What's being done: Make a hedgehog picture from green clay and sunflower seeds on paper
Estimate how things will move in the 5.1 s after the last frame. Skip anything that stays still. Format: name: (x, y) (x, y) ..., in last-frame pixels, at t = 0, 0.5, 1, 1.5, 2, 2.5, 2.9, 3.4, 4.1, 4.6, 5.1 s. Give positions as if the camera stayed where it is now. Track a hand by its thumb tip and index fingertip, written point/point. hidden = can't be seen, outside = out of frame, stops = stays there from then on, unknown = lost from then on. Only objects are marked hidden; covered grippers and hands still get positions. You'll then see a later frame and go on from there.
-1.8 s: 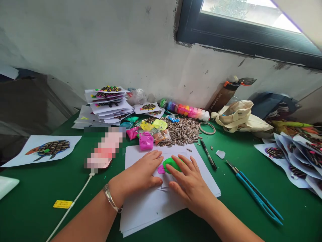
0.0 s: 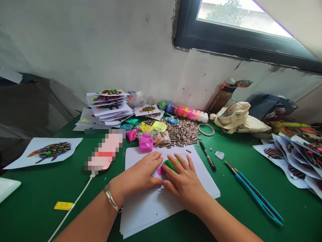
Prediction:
left hand: (163, 183)/(165, 159) (161, 178)/(165, 163) (159, 186)/(163, 166) (159, 185)/(163, 166) (165, 195)/(165, 168) (163, 193)/(166, 169) (162, 192)/(166, 170) (159, 191)/(164, 169) (157, 192)/(165, 173) (158, 194)/(165, 177) (158, 194)/(164, 174)
right hand: (165, 180)/(162, 167) (171, 175)/(169, 161) (169, 183)/(169, 161) (168, 183)/(169, 161) unknown

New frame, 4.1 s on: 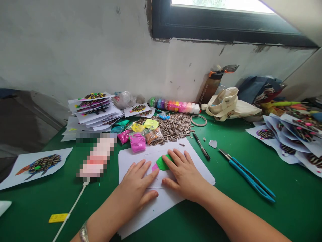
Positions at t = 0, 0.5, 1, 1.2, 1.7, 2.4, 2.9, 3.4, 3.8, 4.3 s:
left hand: (153, 190)/(159, 171) (154, 192)/(160, 174) (155, 192)/(159, 172) (155, 193)/(159, 171) (155, 192)/(156, 168) (152, 194)/(154, 167) (155, 192)/(155, 165) (157, 190)/(157, 165) (158, 188)/(157, 164) (159, 184)/(155, 160)

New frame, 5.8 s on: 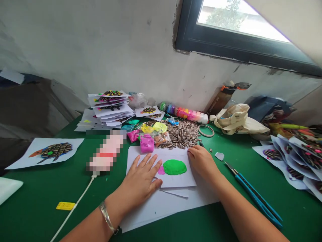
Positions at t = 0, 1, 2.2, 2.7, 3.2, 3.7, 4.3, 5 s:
left hand: (162, 180)/(163, 162) (162, 181)/(163, 163) (162, 181)/(164, 163) (163, 181)/(164, 163) (162, 181)/(165, 165) (162, 181)/(165, 163) (162, 189)/(166, 171) (164, 191)/(169, 170)
right hand: (191, 151)/(188, 154) (169, 173)/(165, 175) (168, 173)/(165, 175) (168, 173)/(165, 176) (168, 172)/(166, 174) (170, 171)/(167, 174) (171, 164)/(168, 167) (177, 157)/(174, 157)

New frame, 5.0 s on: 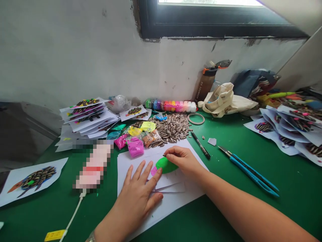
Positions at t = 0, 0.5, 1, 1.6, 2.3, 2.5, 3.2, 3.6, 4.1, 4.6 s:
striped sunflower seed: (165, 156) (174, 144) (173, 145) (167, 144) (167, 143) (168, 144) (168, 144) (166, 149) hidden hidden
left hand: (160, 193)/(162, 171) (161, 189)/(160, 164) (169, 193)/(169, 169) (175, 194)/(173, 166) (180, 194)/(178, 166) (180, 193)/(178, 165) (171, 194)/(168, 163) (151, 179)/(151, 161) (148, 184)/(151, 173) (147, 185)/(152, 171)
right hand: (166, 156)/(165, 156) (175, 146)/(174, 145) (175, 147)/(174, 145) (168, 145)/(168, 144) (170, 146)/(169, 144) (170, 146)/(169, 144) (169, 146)/(169, 145) (167, 149)/(166, 149) (160, 170)/(154, 174) (155, 177)/(153, 181)

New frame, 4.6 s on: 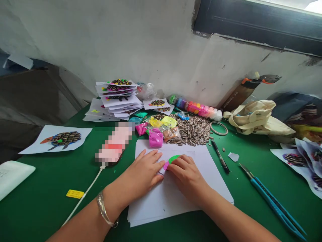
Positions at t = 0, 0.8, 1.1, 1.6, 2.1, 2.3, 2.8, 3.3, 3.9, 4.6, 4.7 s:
left hand: (161, 175)/(168, 164) (161, 174)/(165, 170) stops
right hand: (171, 171)/(167, 174) (165, 163)/(164, 166) (163, 165)/(162, 166) (163, 163)/(163, 165) (167, 161)/(167, 166) (167, 160)/(167, 165) (168, 160)/(168, 164) (167, 161)/(167, 165) (170, 161)/(170, 165) (173, 154)/(170, 158) (174, 151)/(171, 156)

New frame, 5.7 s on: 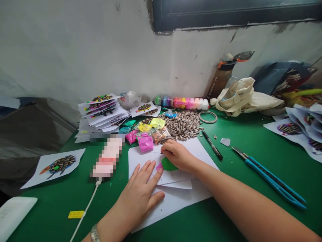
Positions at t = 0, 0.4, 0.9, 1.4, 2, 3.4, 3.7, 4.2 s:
striped sunflower seed: (162, 153) (162, 150) hidden hidden hidden (170, 148) (173, 152) (172, 152)
right hand: (165, 150)/(161, 154) (165, 147)/(162, 150) (161, 168)/(161, 172) (161, 173)/(161, 175) (161, 171)/(161, 175) (172, 146)/(171, 148) (176, 150)/(174, 153) (175, 150)/(173, 153)

